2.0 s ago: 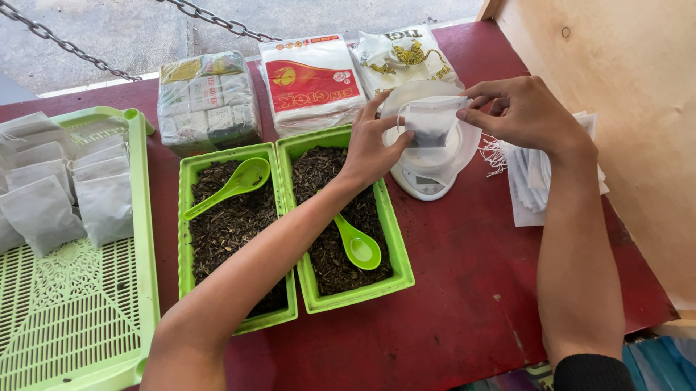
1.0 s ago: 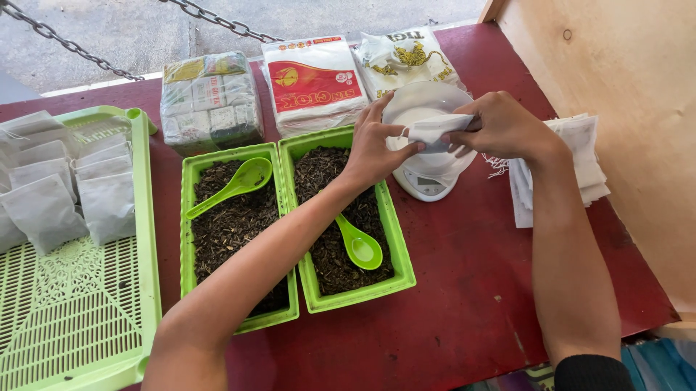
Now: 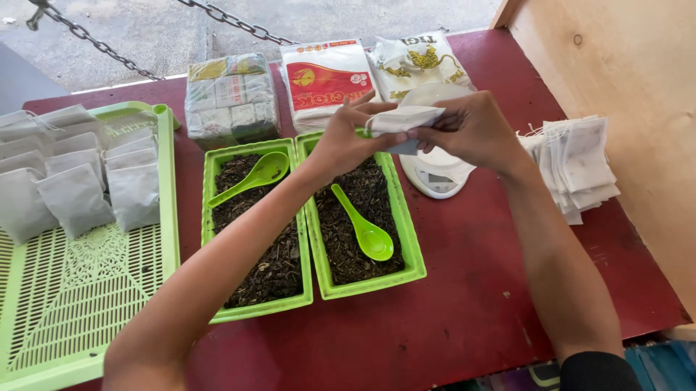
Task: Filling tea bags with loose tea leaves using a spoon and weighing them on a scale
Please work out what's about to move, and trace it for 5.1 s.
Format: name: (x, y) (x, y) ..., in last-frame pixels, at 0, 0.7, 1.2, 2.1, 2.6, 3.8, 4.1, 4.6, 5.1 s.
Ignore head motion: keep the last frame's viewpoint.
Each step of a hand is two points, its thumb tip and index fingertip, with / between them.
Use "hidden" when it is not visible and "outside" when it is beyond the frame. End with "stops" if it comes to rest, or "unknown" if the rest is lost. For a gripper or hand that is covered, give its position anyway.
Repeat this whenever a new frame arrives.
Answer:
filled white tea bag: (403, 126) (309, 159) (297, 154) (305, 153) (243, 176) (78, 210) (87, 205) (91, 209) (90, 214)
left hand: (407, 138)/(399, 127) (303, 160)/(303, 154) (299, 170)/(300, 153) (288, 155)/(291, 148) (238, 195)/(236, 184) (81, 222)/(60, 209) (86, 215)/(81, 196) (75, 216)/(69, 197) (60, 206)/(61, 199)
right hand: (411, 135)/(415, 130) (327, 155)/(337, 161) (291, 171)/(290, 161) (306, 161)/(306, 149) (249, 185)/(254, 176) (90, 199)/(88, 195) (89, 206)/(91, 198) (90, 200)/(87, 189) (90, 204)/(94, 192)

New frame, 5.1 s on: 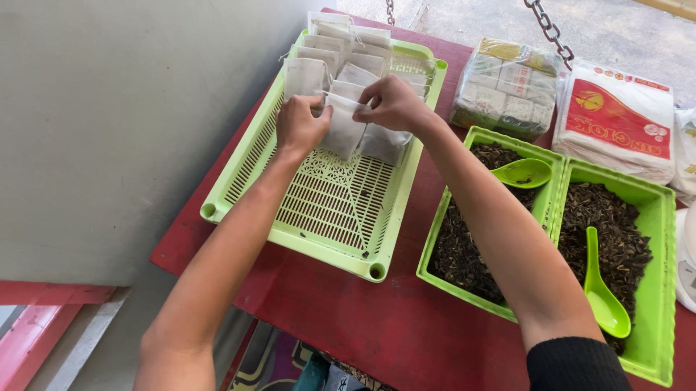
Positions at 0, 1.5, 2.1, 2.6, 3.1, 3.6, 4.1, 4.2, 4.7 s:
left hand: (331, 107)/(330, 101) (367, 150)/(365, 123) (352, 127)/(353, 120) (359, 130)/(353, 106) (383, 145)/(352, 104) (379, 143)/(351, 99) (379, 146)/(351, 99) (380, 145)/(351, 99) (379, 170)/(392, 142)
right hand: (354, 117)/(357, 109) (374, 92)/(379, 84) (358, 122)/(354, 119) (361, 102)/(357, 93) (355, 113)/(359, 119) (364, 86)/(363, 63) (387, 125)/(390, 117) (383, 119)/(383, 111) (406, 126)/(392, 103)

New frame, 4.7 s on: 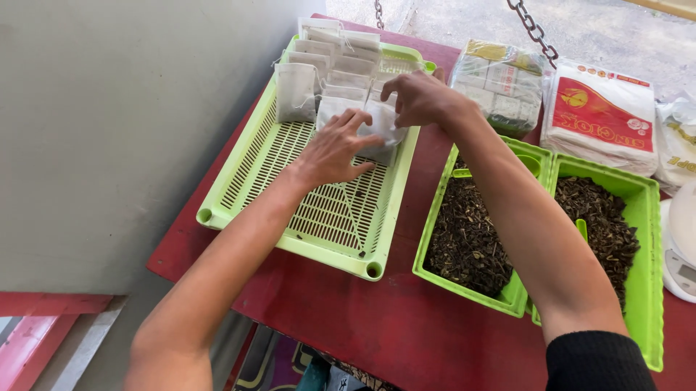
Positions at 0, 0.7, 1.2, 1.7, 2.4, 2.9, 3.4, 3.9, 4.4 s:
left hand: (372, 170)/(384, 142) (360, 147)/(386, 145) (355, 142)/(385, 138) (359, 144)/(384, 137) (366, 150)/(387, 127) (373, 151)/(388, 123) (344, 157)/(341, 138) (352, 146)/(353, 112) (339, 141)/(352, 105)
right hand: (397, 126)/(383, 104) (398, 117)/(388, 111) (404, 116)/(394, 107) (403, 93)/(400, 91) (401, 105)/(395, 106) (386, 106)/(394, 77) (353, 141)/(349, 112) (353, 127)/(349, 100) (377, 149)/(367, 95)

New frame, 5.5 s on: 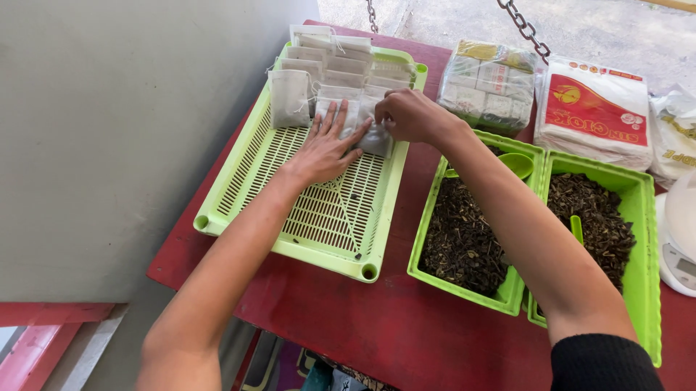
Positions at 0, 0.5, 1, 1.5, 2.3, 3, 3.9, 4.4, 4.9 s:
empty white drawstring tea bag: hidden hidden hidden hidden hidden outside outside outside (684, 193)
left hand: (365, 152)/(373, 121) (372, 147)/(371, 118) (467, 165)/(463, 86) (621, 194)/(655, 133) outside outside outside outside (673, 204)/(652, 202)
right hand: (386, 126)/(380, 128) (378, 134)/(373, 121) (407, 122)/(406, 114) (548, 138)/(550, 127) outside outside outside outside outside

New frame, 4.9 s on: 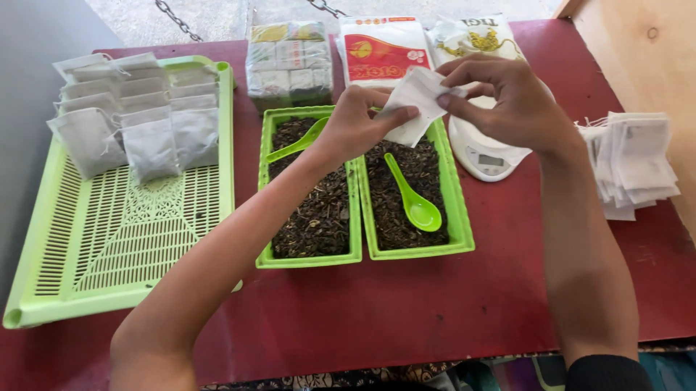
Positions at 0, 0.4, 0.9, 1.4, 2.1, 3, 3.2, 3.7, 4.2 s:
empty white drawstring tea bag: (416, 104) (390, 133) (401, 129) (408, 143) (420, 156) (402, 148) (395, 141) (399, 129) (402, 132)
left hand: (420, 116)/(415, 119) (397, 140)/(390, 135) (398, 142)/(397, 134) (403, 148)/(372, 134) (410, 169)/(406, 145) (390, 136)/(397, 124) (377, 130)/(385, 117) (382, 120)/(383, 113) (390, 135)/(388, 118)
right hand: (441, 101)/(439, 91) (398, 143)/(401, 129) (404, 156)/(414, 145) (416, 152)/(423, 155) (412, 165)/(419, 159) (424, 154)/(427, 146) (428, 152)/(422, 119) (428, 152)/(434, 137) (412, 167)/(415, 163)

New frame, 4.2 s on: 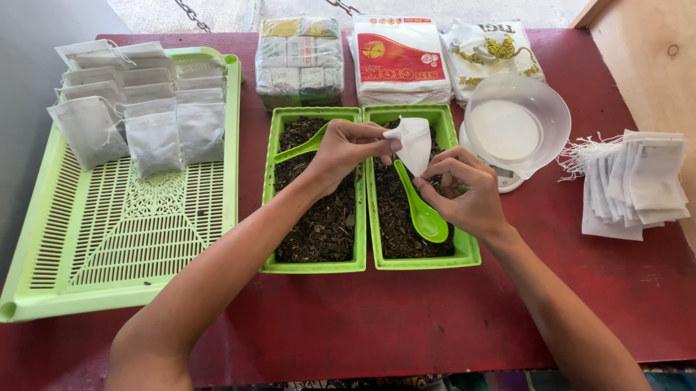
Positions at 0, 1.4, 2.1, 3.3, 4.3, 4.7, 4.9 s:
empty white drawstring tea bag: (412, 143) (390, 134) (389, 139) (391, 146) (410, 147) (403, 157) (401, 161)
green plastic spoon: (423, 213) (445, 110) (439, 121) (480, 98) (481, 101) (468, 114) (465, 119)
left hand: (399, 146)/(397, 128) (376, 128)/(380, 126) (375, 133)/(379, 130) (383, 142)/(380, 138) (403, 143)/(402, 137) (403, 147)/(405, 137) (404, 150)/(406, 139)
right hand: (419, 179)/(423, 175) (446, 97)/(454, 99) (447, 111)/(447, 110) (502, 61)/(498, 75) (505, 64)/(500, 79) (489, 79)/(487, 86) (482, 87)/(485, 98)

